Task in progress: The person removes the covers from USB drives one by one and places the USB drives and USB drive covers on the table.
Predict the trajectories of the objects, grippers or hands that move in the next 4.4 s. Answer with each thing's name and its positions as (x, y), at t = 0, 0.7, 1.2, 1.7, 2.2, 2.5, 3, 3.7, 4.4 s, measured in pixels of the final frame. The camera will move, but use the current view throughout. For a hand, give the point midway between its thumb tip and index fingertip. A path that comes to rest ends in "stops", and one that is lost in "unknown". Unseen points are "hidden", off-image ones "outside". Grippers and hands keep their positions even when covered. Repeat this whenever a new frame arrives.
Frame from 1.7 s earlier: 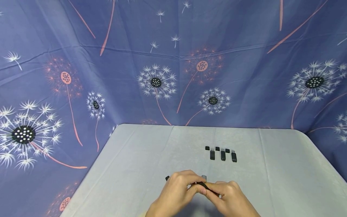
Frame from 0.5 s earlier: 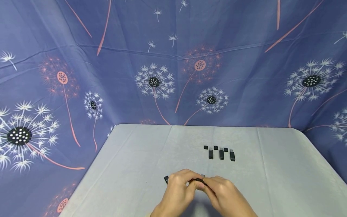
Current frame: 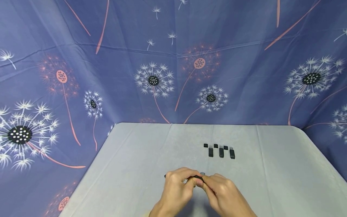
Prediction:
black USB drive: (203, 180) (226, 173) (230, 165) (227, 154) (219, 149) (217, 148) (213, 141) (208, 137) (206, 141)
black USB cap: (196, 177) (182, 163) (184, 158) (184, 150) (191, 143) (193, 142) (196, 135) (193, 132) (196, 135)
left hand: (208, 182) (193, 166) (192, 159) (185, 148) (196, 143) (198, 141) (201, 133) (198, 131) (202, 135)
right hand: (200, 186) (222, 176) (232, 167) (232, 156) (224, 150) (222, 148) (218, 140) (213, 134) (210, 141)

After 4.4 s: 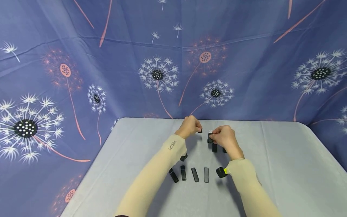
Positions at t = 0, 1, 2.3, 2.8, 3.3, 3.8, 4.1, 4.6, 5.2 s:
black USB drive: (210, 137) (205, 144) stops
black USB cap: (200, 131) (200, 139) stops
left hand: (206, 131) (205, 140) (205, 140) (205, 139) (205, 139) (203, 135) (202, 141) (194, 156) unknown
right hand: (215, 137) (209, 145) (211, 145) (220, 141) (222, 143) (224, 141) (221, 148) (221, 160) (223, 171)

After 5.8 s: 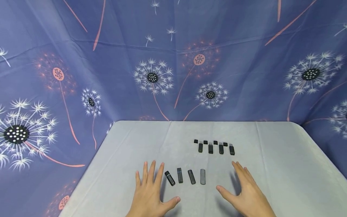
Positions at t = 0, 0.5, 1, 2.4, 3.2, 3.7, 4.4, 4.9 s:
left hand: (174, 181) (176, 181) (180, 184) (183, 183) (186, 183) (185, 182) (185, 179) (192, 178)
right hand: (229, 175) (222, 175) (216, 180) (204, 181) (205, 182) (205, 179) (209, 181) (208, 183)

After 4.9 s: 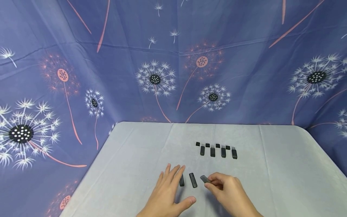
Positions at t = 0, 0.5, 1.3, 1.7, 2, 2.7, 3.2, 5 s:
gray USB drive: (207, 181) (202, 191) (201, 196) stops
gray USB cap: (203, 177) (197, 188) (194, 194) (193, 196) (193, 196) (193, 195) (193, 195) hidden
left hand: (193, 182) (201, 188) (203, 197) (204, 199) (203, 200) (200, 198) (199, 197) (190, 187)
right hand: (209, 187) (201, 195) (201, 200) (199, 202) (197, 203) (197, 202) (197, 202) (204, 202)

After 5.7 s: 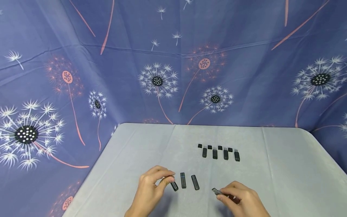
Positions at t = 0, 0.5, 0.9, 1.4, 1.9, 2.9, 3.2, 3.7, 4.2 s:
gray USB drive: (218, 193) (224, 181) (225, 171) (226, 162) (224, 154) (216, 142) (212, 139) (207, 138) (201, 139)
gray USB cap: (173, 176) (172, 170) (170, 161) (176, 153) (181, 146) (188, 137) stops
left hand: (179, 179) (176, 173) (173, 160) (179, 153) (185, 146) (191, 136) stops
right hand: (221, 198) (227, 185) (229, 173) (231, 163) (228, 154) (221, 141) (217, 139) (212, 138) (206, 139)

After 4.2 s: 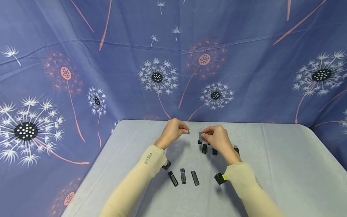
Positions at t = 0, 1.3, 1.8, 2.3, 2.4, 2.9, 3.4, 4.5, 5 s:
gray USB drive: (201, 136) (195, 144) stops
gray USB cap: (188, 133) (188, 141) stops
left hand: (193, 132) (193, 140) (193, 142) (194, 142) (195, 142) (195, 141) (195, 141) (194, 136) (193, 152)
right hand: (206, 135) (199, 143) (198, 146) (199, 145) (199, 145) (200, 145) (201, 145) (209, 142) (218, 156)

